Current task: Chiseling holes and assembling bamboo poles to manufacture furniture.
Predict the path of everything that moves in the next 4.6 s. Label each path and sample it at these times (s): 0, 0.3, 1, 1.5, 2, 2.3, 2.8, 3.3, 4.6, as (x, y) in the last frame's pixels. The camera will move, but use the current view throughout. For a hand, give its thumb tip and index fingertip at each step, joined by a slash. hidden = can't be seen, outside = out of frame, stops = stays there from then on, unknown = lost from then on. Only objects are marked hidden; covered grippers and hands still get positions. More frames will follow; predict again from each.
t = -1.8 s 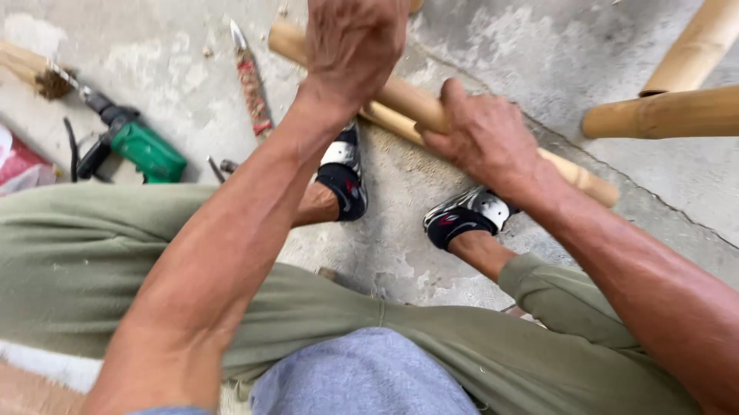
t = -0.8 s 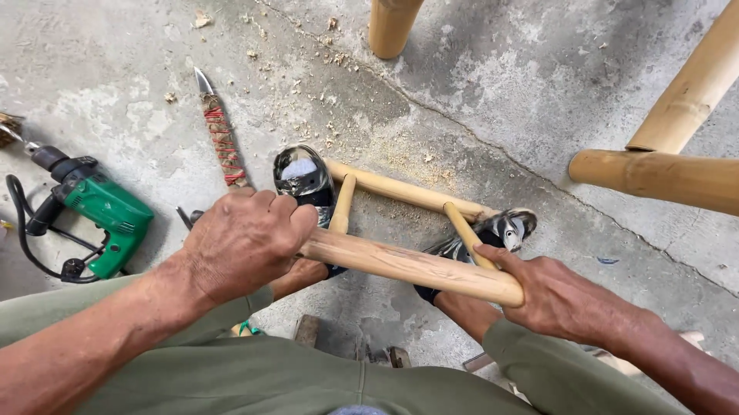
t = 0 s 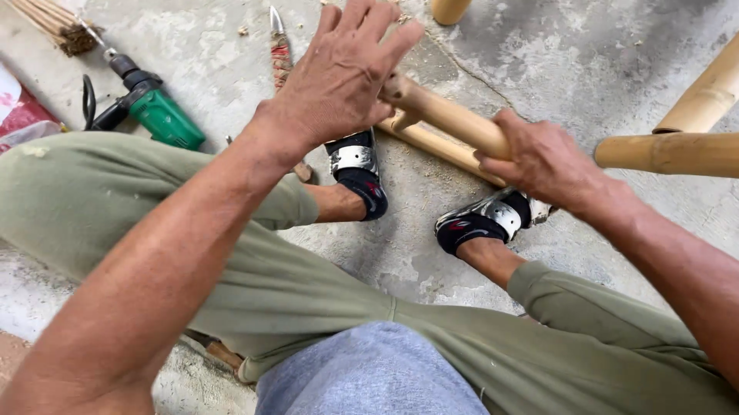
bamboo pole with two rungs: (468, 127) (461, 114) (473, 108) (473, 115) (471, 115) (472, 114) (473, 117) (476, 114) (472, 101)
yellow pencil: hidden hidden hidden (358, 34) (405, 70) (406, 75) (407, 78) (387, 63) (392, 128)
left hand: (382, 104)/(407, 45) (357, 85)/(346, 50) outside (382, 47)/(378, 51) (407, 91)/(404, 95) (406, 95)/(402, 99) (407, 94)/(404, 93) (400, 79)/(397, 79) (391, 139)/(392, 133)
right hand: (480, 162)/(498, 138) (477, 150)/(494, 125) (486, 136)/(495, 106) (479, 132)/(484, 105) (478, 131)/(476, 103) (479, 130)/(476, 106) (481, 133)/(477, 108) (481, 125)/(479, 105) (480, 124)/(498, 98)

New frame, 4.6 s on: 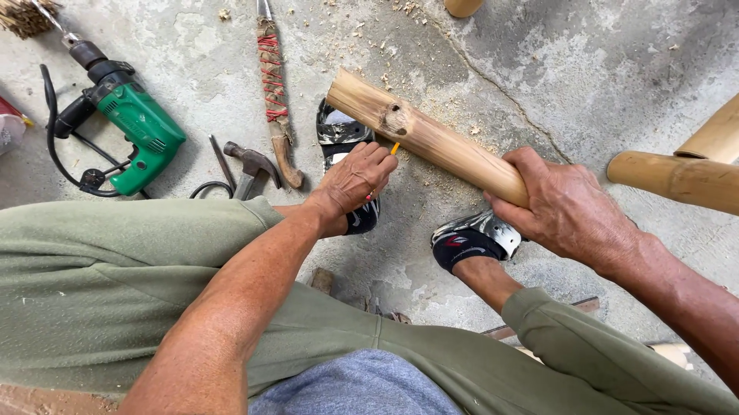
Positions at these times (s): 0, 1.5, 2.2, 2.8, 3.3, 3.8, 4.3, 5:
bamboo pole with two rungs: (479, 168) (516, 191) (505, 167) (481, 163) (480, 172) (604, 65) outside outside
yellow pencil: (387, 164) hidden (423, 49) (395, 46) (390, 60) (359, 20) outside outside
left hand: (385, 175)/(386, 170) (415, 149)/(418, 137) (433, 132)/(431, 118) (412, 126)/(408, 119) (407, 136)/(404, 130) (432, 49)/(418, 56) outside (275, 8)/outside
right hand: (485, 200)/(509, 167) (515, 232)/(540, 193) (541, 238)/(543, 208) (500, 276)/(521, 275) (501, 176)/(506, 173) (606, 74)/(593, 96) (490, 0)/(505, 21) (491, 54)/(525, 43)

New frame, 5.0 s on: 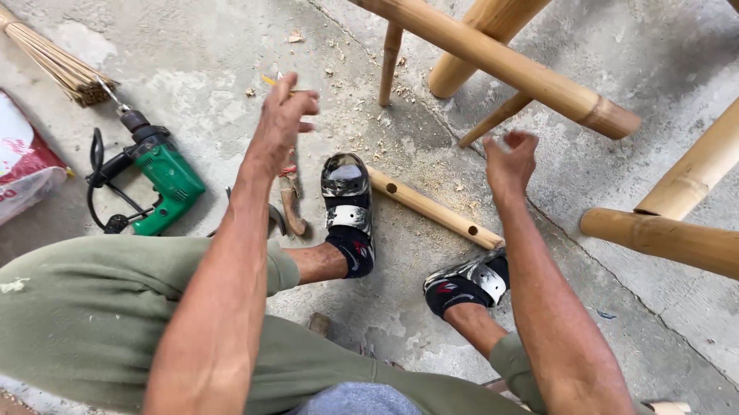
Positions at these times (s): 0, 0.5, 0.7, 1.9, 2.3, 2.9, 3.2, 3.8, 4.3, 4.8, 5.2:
yellow pencil: (283, 86) (394, 160) (411, 153) hidden hidden hidden hidden hidden hidden hidden hidden
knife with red-wrapped handle: (289, 173) (289, 173) (289, 173) (289, 173) (289, 173) (289, 173) (289, 173) (291, 160) (69, 176) (366, 330) (391, 288)
left hand: (311, 99)/(295, 72) (387, 181)/(377, 154) (376, 199)/(382, 172) unknown
right hand: (481, 139)/(508, 132) (383, 186)/(374, 186) (389, 192)/(371, 183) (360, 221)/(354, 202) (349, 227)/(344, 206) (372, 223)/(370, 204) (398, 214)/(396, 197) (431, 231)/(440, 208) (437, 229)/(440, 207) (425, 224)/(433, 208) (423, 232)/(438, 205)

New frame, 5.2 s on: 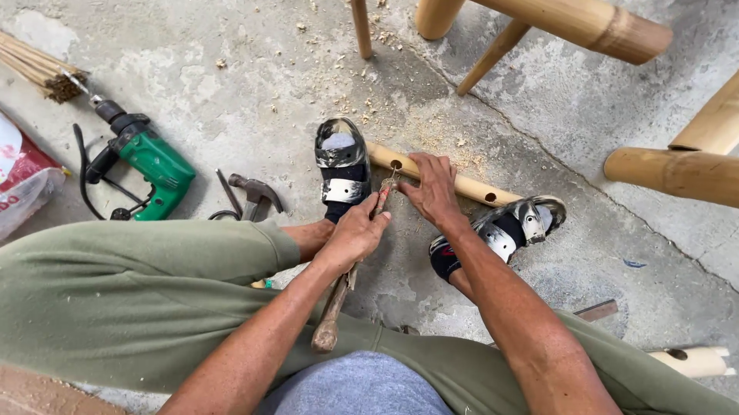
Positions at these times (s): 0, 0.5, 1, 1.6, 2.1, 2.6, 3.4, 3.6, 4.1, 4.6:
knife with red-wrapped handle: (356, 248) (383, 210) (382, 233) (379, 236) (363, 227) (351, 234) (355, 247) (363, 240) (368, 229) (367, 257)
left hand: (389, 216)/(380, 193) (405, 195)/(402, 198) (398, 209)/(398, 203) (392, 212)/(394, 204) (384, 202)/(385, 204) (379, 206)/(380, 204) (379, 223)/(388, 207) (386, 214)/(396, 201) (391, 195)/(389, 195) (381, 228)/(381, 199)
right hand: (398, 188)/(411, 157) (393, 177)/(410, 159) (390, 185)/(410, 158) (388, 189)/(409, 163) (385, 184)/(411, 166) (383, 182)/(411, 166) (384, 192)/(411, 163) (389, 188)/(408, 165) (398, 184)/(406, 165) (382, 188)/(410, 169)

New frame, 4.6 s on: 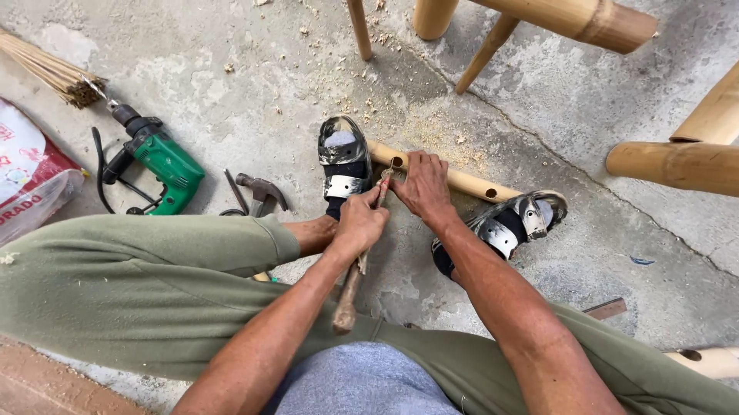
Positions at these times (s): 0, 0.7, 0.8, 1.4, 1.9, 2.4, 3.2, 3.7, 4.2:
bamboo pole with two holes: (443, 176) (443, 176) (443, 176) (443, 176) (430, 174) (440, 168) (428, 176) (451, 176) (441, 167)
knife with red-wrapped handle: (366, 240) (343, 224) (352, 230) (380, 229) (254, 115) (256, 145) (257, 118) stops
left hand: (381, 214)/(381, 187) (372, 200)/(370, 197) (377, 204)/(376, 205) (386, 194)/(395, 197) (265, 106)/(247, 94) (263, 133)/(242, 117) (307, 123)/(293, 107) (413, 157)/(429, 151) (424, 155)/(438, 143)
right hand: (381, 176)/(409, 158) (379, 171)/(409, 158) (379, 176)/(408, 155) (394, 177)/(411, 158) (439, 191)/(442, 169) (444, 182)/(455, 160) (438, 166)/(426, 192) (456, 207)/(487, 173) outside

